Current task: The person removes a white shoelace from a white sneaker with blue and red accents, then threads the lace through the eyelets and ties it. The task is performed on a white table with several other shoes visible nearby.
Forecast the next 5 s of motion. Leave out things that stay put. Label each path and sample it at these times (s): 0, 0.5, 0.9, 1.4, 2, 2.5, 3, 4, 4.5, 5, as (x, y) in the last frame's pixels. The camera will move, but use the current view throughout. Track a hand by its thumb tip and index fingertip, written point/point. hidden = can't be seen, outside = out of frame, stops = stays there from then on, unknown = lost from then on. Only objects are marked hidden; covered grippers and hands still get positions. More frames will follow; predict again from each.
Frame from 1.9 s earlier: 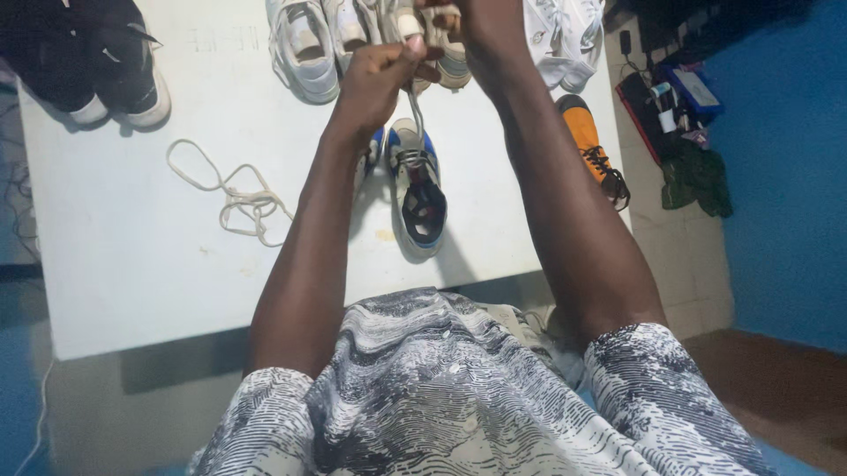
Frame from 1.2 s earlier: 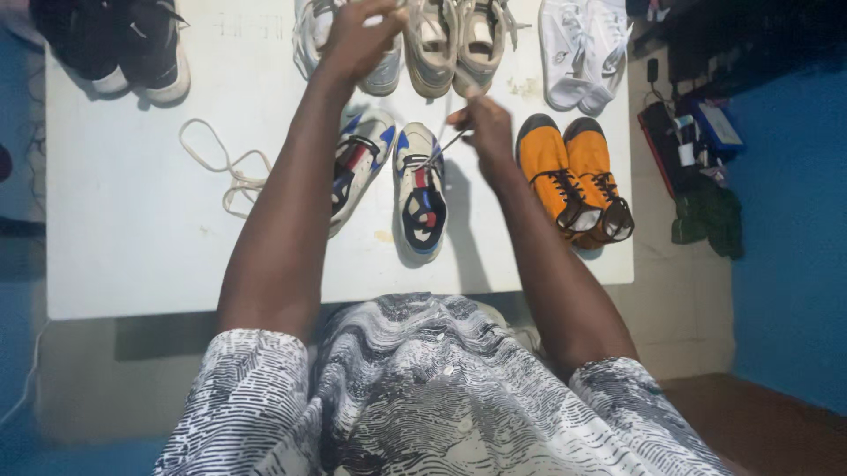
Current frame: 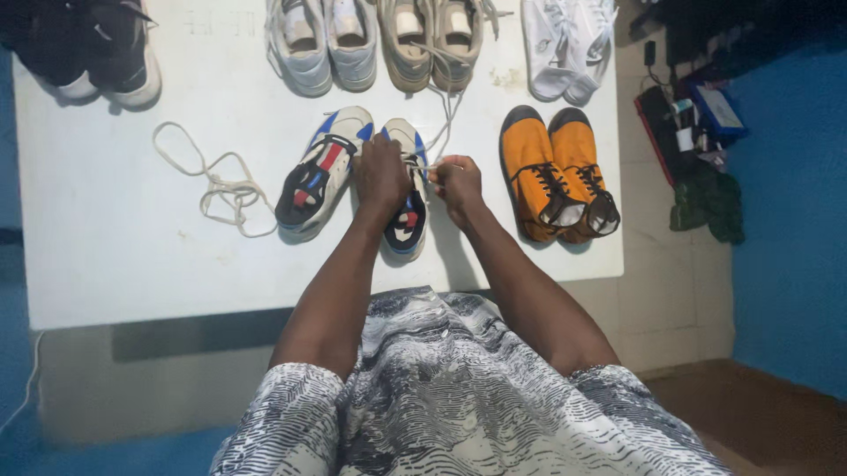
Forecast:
white sneaker with blue and red accents: (406, 192) (413, 190) (413, 190) (413, 190) (413, 190) (413, 190) (421, 183) (455, 159) (439, 161) (431, 156)
white shoelace: (433, 156) (430, 156) (428, 156) (421, 137) (381, 127) (379, 129) (408, 141) (462, 121) (441, 127) (434, 136)
left hand: (401, 163)/(398, 154) (399, 164)/(395, 165) (386, 167)/(389, 168) (393, 144)/(384, 147) outside outside (313, 36)/(321, 41) outside (437, 130)/(437, 127) (432, 152)/(431, 155)
right hand: (440, 169)/(441, 167) (456, 155)/(449, 167) (470, 158)/(446, 166) (454, 128)/(459, 125) (522, 6)/(529, 5) (447, 138)/(462, 120) (448, 171)/(450, 175) (464, 154)/(466, 160) (446, 156)/(449, 160) (445, 157)/(446, 164)

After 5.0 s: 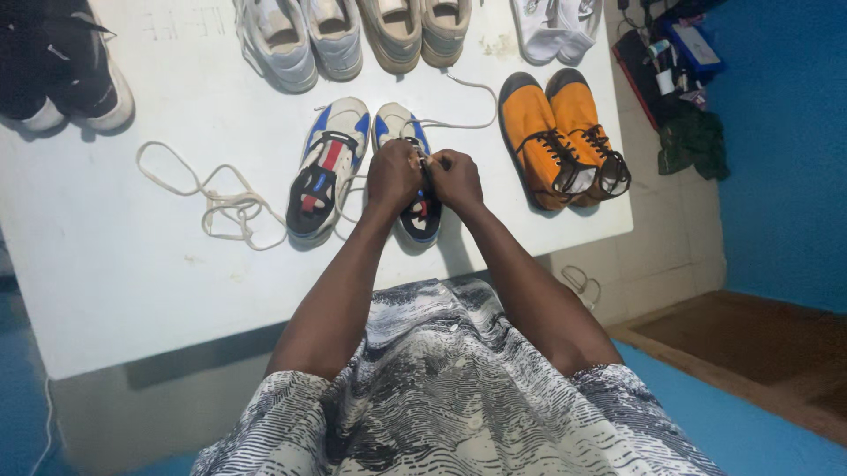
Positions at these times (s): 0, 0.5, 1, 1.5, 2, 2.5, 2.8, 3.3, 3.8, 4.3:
white sneaker with blue and red accents: (412, 176) (403, 167) (403, 170) (394, 175) (391, 174) (392, 183) (397, 187) (402, 188) (428, 186) (401, 209)
white shoelace: (413, 138) (411, 137) (414, 145) (406, 148) (409, 147) (427, 148) (445, 145) (428, 140) (419, 117) (397, 132)
left hand: (413, 155)/(412, 159) (419, 155)/(416, 160) (417, 156)/(416, 153) (406, 160)/(408, 152) (391, 172)/(366, 160) (387, 171)/(361, 164) (385, 173)/(365, 164) (395, 165)/(375, 164) (390, 152)/(382, 148) (369, 160)/(371, 157)
right hand: (427, 159)/(429, 165) (425, 159)/(428, 164) (428, 154)/(430, 155) (420, 154)/(424, 156) (468, 150)/(466, 143) (571, 74)/(581, 76) (701, 34)/(711, 38) (527, 29)/(527, 21) (428, 111)/(430, 113) (391, 156)/(397, 155)

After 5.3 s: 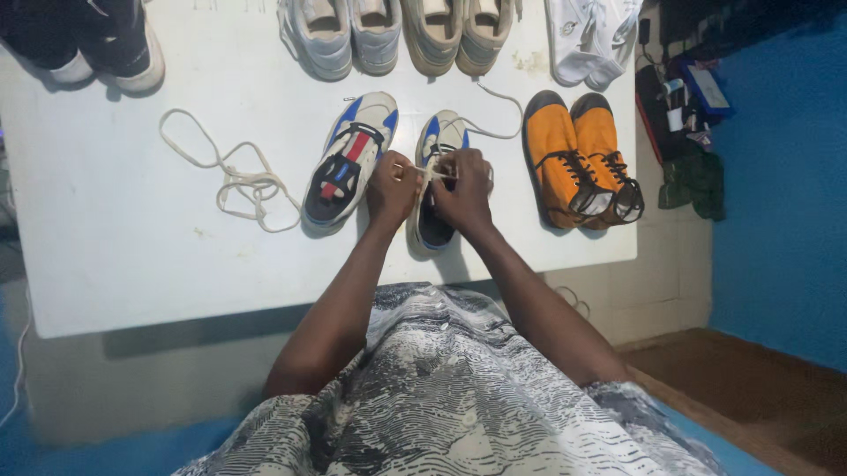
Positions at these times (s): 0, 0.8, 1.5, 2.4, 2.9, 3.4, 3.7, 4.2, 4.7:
white sneaker with blue and red accents: (438, 182) (463, 166) (378, 174) (369, 172) (367, 169) (368, 166) (364, 159) (366, 153) (387, 153)
white shoelace: (435, 161) (461, 135) (362, 144) (360, 143) (362, 142) (363, 138) (360, 136) (380, 133) (431, 125)
left hand: (413, 168)/(411, 169) (314, 6)/(316, 5) (330, 110)/(332, 104) (378, 173)/(378, 175) (383, 175)/(383, 176) (385, 180)/(380, 159) (379, 179)/(370, 182) (373, 177)/(366, 179) (396, 171)/(378, 168)
right hand: (435, 178)/(444, 167) (472, 189)/(492, 177) (398, 177)/(402, 184) (397, 181)/(395, 185) (398, 176)/(393, 180) (399, 176)/(404, 177) (403, 170)/(406, 172) (447, 138)/(446, 142) (535, 37)/(528, 35)

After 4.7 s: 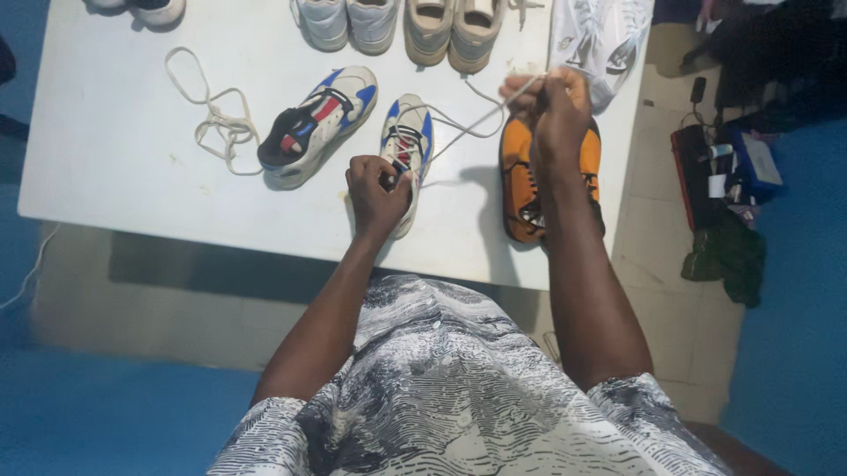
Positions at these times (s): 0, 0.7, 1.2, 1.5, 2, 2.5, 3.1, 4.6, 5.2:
white sneaker with blue and red accents: (402, 161) (426, 177) (426, 176) (427, 174) (429, 173) (430, 173) (436, 186) (394, 138) (406, 180)
white shoelace: (447, 141) (435, 150) (433, 149) (433, 147) (436, 146) (437, 159) (428, 170) (386, 130) (410, 163)
left hand: (407, 180)/(391, 174) (402, 183)/(402, 177) (402, 184)/(406, 180) (404, 184)/(406, 180) (406, 179)/(407, 178) (388, 164)/(390, 167) (350, 100)/(356, 102) (260, 100)/(260, 97) (401, 129)/(398, 124)
right hand: (552, 78)/(546, 75) (438, 171)/(437, 171) (425, 181)/(428, 181) (418, 179)/(424, 179) (416, 181)/(422, 174) (429, 206)/(473, 187) (439, 211)/(465, 209) (400, 158)/(420, 158) (419, 205)/(433, 206)

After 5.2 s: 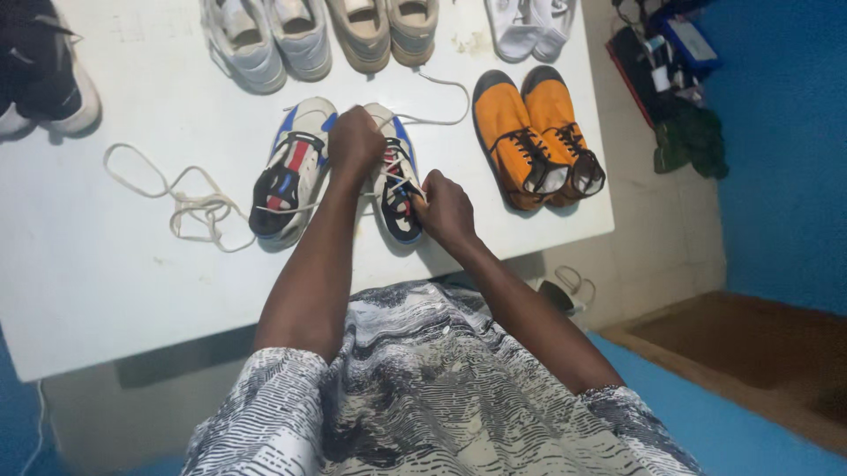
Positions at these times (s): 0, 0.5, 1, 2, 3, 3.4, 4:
white sneaker with blue and red accents: (394, 177) (409, 162) (400, 149) (393, 153) (398, 151) (400, 149) (407, 146)
white shoelace: (390, 156) (403, 130) (384, 120) (414, 109) (384, 135) (386, 135) (392, 135)
left hand: (371, 123)/(365, 119) (325, 2)/(330, 1) outside (391, 145)/(361, 138) (369, 140)/(374, 138) (374, 138)/(377, 138) (382, 135)/(380, 138)
right hand: (414, 197)/(429, 194) (431, 183)/(447, 181) (422, 131)/(425, 124) outside (388, 126)/(396, 125) (391, 131)/(395, 127) (409, 139)/(408, 120)

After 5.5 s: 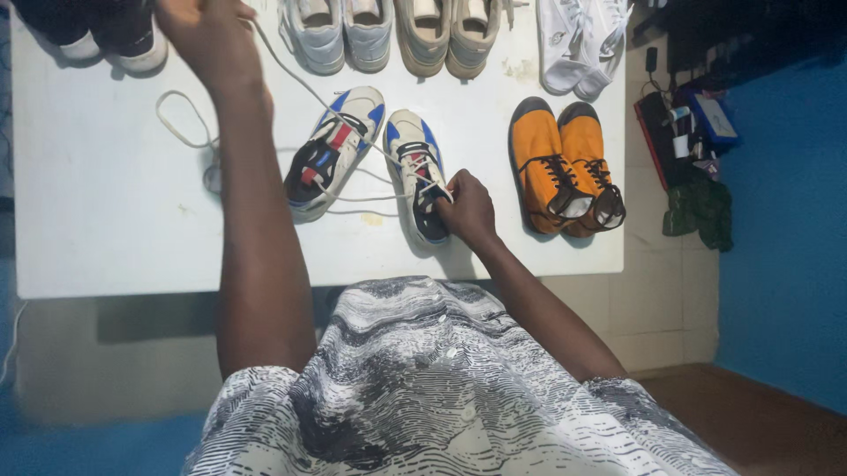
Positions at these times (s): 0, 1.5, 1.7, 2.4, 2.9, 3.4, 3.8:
white sneaker with blue and red accents: (418, 177) (424, 183) (422, 183) (411, 174) (395, 169) (389, 181) (381, 189)
white shoelace: hidden (401, 156) (399, 154) (410, 159) (425, 150) (406, 178) (388, 176)
right hand: (439, 200)/(453, 191) (449, 175)/(449, 191) (445, 175)/(446, 189) (461, 152)/(462, 148) (607, 47)/(609, 44) (500, 97)/(506, 93) (409, 159)/(411, 158)

